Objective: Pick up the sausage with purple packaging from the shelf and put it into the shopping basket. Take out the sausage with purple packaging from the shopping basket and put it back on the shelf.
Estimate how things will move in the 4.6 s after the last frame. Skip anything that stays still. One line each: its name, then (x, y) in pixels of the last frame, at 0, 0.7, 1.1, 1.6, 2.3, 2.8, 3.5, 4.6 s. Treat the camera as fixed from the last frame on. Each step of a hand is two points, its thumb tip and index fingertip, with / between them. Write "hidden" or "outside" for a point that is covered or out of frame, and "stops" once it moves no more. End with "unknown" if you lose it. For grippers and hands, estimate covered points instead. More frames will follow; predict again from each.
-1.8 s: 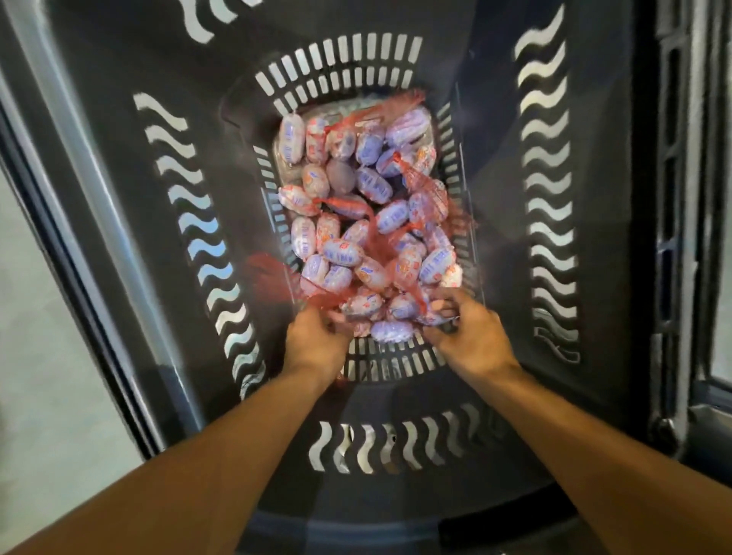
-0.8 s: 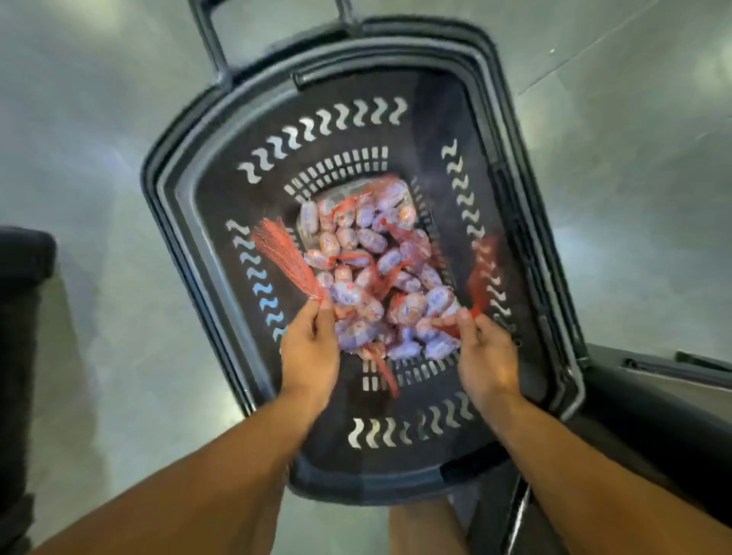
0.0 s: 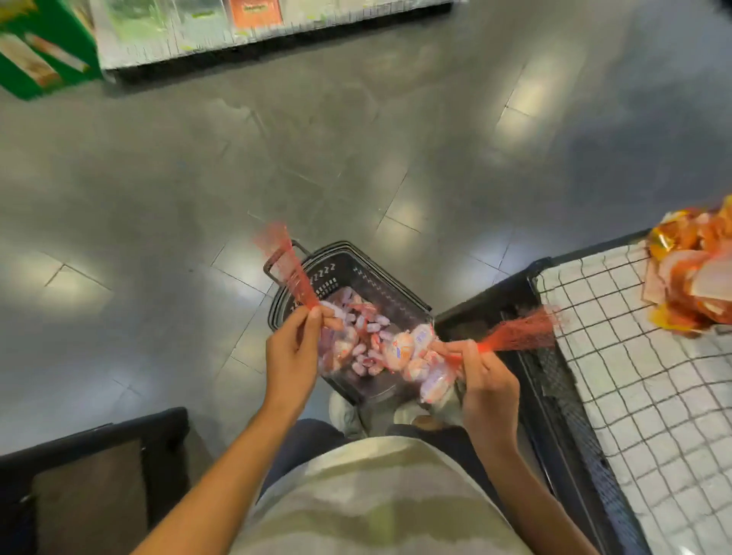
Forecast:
red net bag of purple sausages: (332, 338) (590, 343) (651, 342) (616, 308) (586, 306) stops
red net bag of purple sausages: (420, 360) (661, 356) (665, 294) (663, 300) (636, 301) stops
left hand: (319, 311)/(337, 317) (605, 301)/(623, 319) (675, 291)/(687, 311) (620, 305)/(625, 306) (556, 366)/(568, 321) (341, 413)/(323, 382) (354, 373)/(345, 359) (351, 351)/(359, 352)
right hand: (464, 350)/(445, 348) outside outside outside (691, 370)/(692, 334) (437, 383)/(427, 350) (402, 344)/(393, 330) (378, 344)/(379, 338)

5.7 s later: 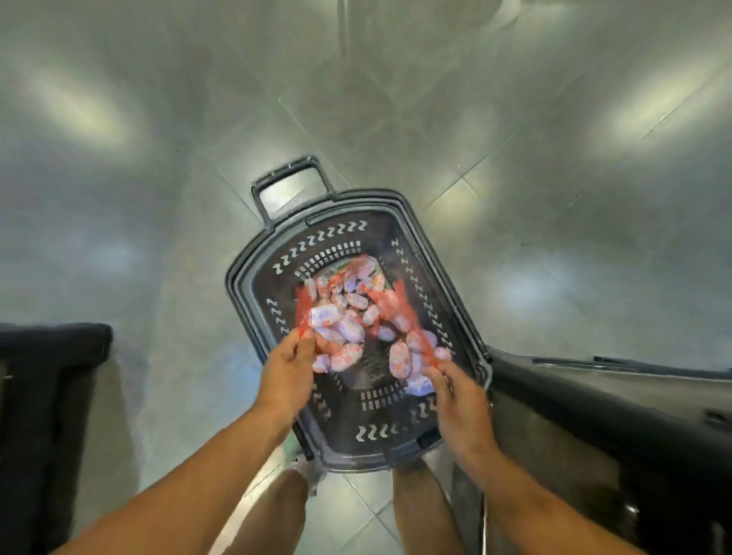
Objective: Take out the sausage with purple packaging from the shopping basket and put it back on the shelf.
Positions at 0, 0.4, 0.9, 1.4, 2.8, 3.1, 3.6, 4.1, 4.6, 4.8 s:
red net bag of purple sausages: (334, 338) (138, 519) hidden hidden outside outside stops
red net bag of purple sausages: (416, 360) (509, 530) hidden hidden outside stops
left hand: (310, 332)/(331, 350) outside unknown
right hand: (433, 373)/(420, 373) outside unknown

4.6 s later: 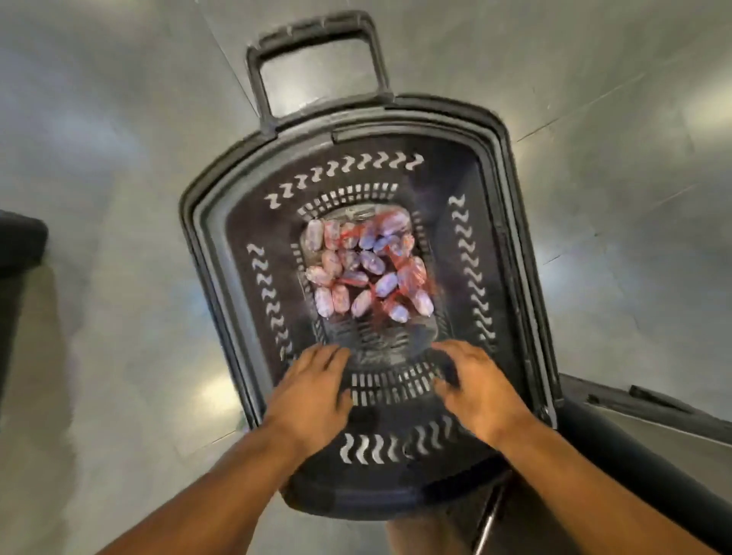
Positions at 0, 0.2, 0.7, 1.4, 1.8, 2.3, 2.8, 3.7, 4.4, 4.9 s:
red net bag of purple sausages: (341, 293) (341, 293) (350, 291) (350, 287) (352, 288) (348, 352) hidden hidden hidden hidden
red net bag of purple sausages: (404, 292) (404, 292) (404, 292) (396, 293) (400, 297) (420, 375) hidden hidden hidden hidden
left hand: (350, 383)/(347, 338) (355, 331)/(350, 292) (343, 291)/(348, 296) (341, 283)/(347, 291) (343, 288)/(351, 297) (330, 331)/(345, 342) unknown
right hand: (433, 377)/(431, 342) (415, 355)/(416, 327) (402, 350)/(403, 328) (398, 288)/(404, 267) (410, 303)/(405, 320) (450, 392)/(432, 398) unknown

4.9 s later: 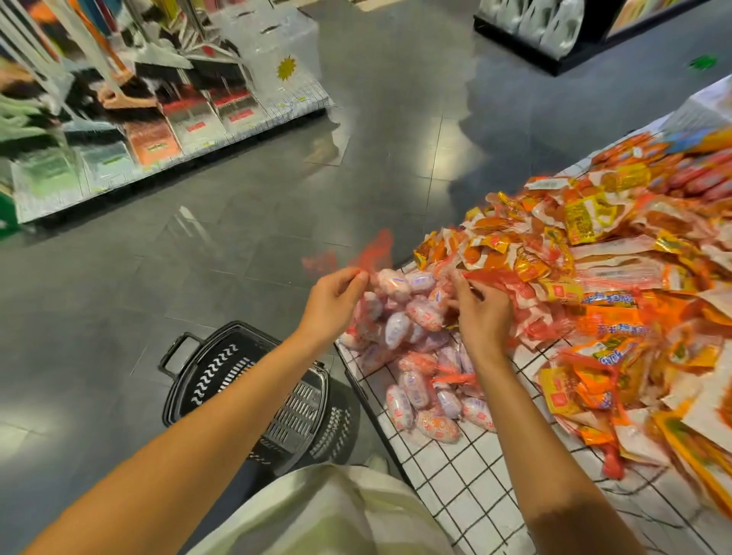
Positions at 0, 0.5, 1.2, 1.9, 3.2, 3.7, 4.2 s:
left hand: (362, 276)/(376, 288) (366, 311)/(375, 315) (345, 355)/(369, 320) (196, 449)/(188, 413) (254, 429)/(243, 419) (277, 416)/(270, 411) (253, 413)/(237, 408)
right hand: (456, 268)/(454, 296) (438, 314)/(445, 293) (419, 355)/(418, 324) (245, 399)/(230, 368) (273, 404)/(274, 395) (268, 390)/(274, 382) (257, 375)/(261, 382)

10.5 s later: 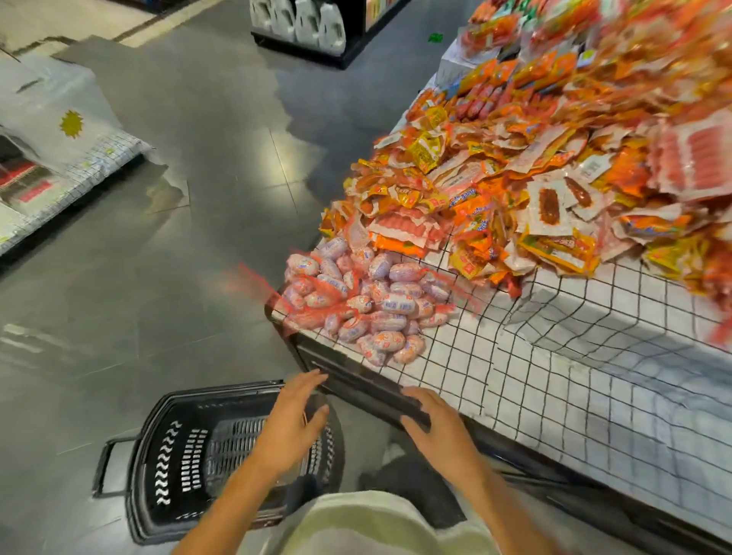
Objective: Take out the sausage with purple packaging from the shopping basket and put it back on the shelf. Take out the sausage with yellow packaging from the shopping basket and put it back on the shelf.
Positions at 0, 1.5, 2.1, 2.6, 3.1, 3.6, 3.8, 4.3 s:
left hand: (325, 407)/(325, 375) outside outside outside outside outside outside outside
right hand: (402, 419)/(400, 393) outside outside outside outside outside outside outside

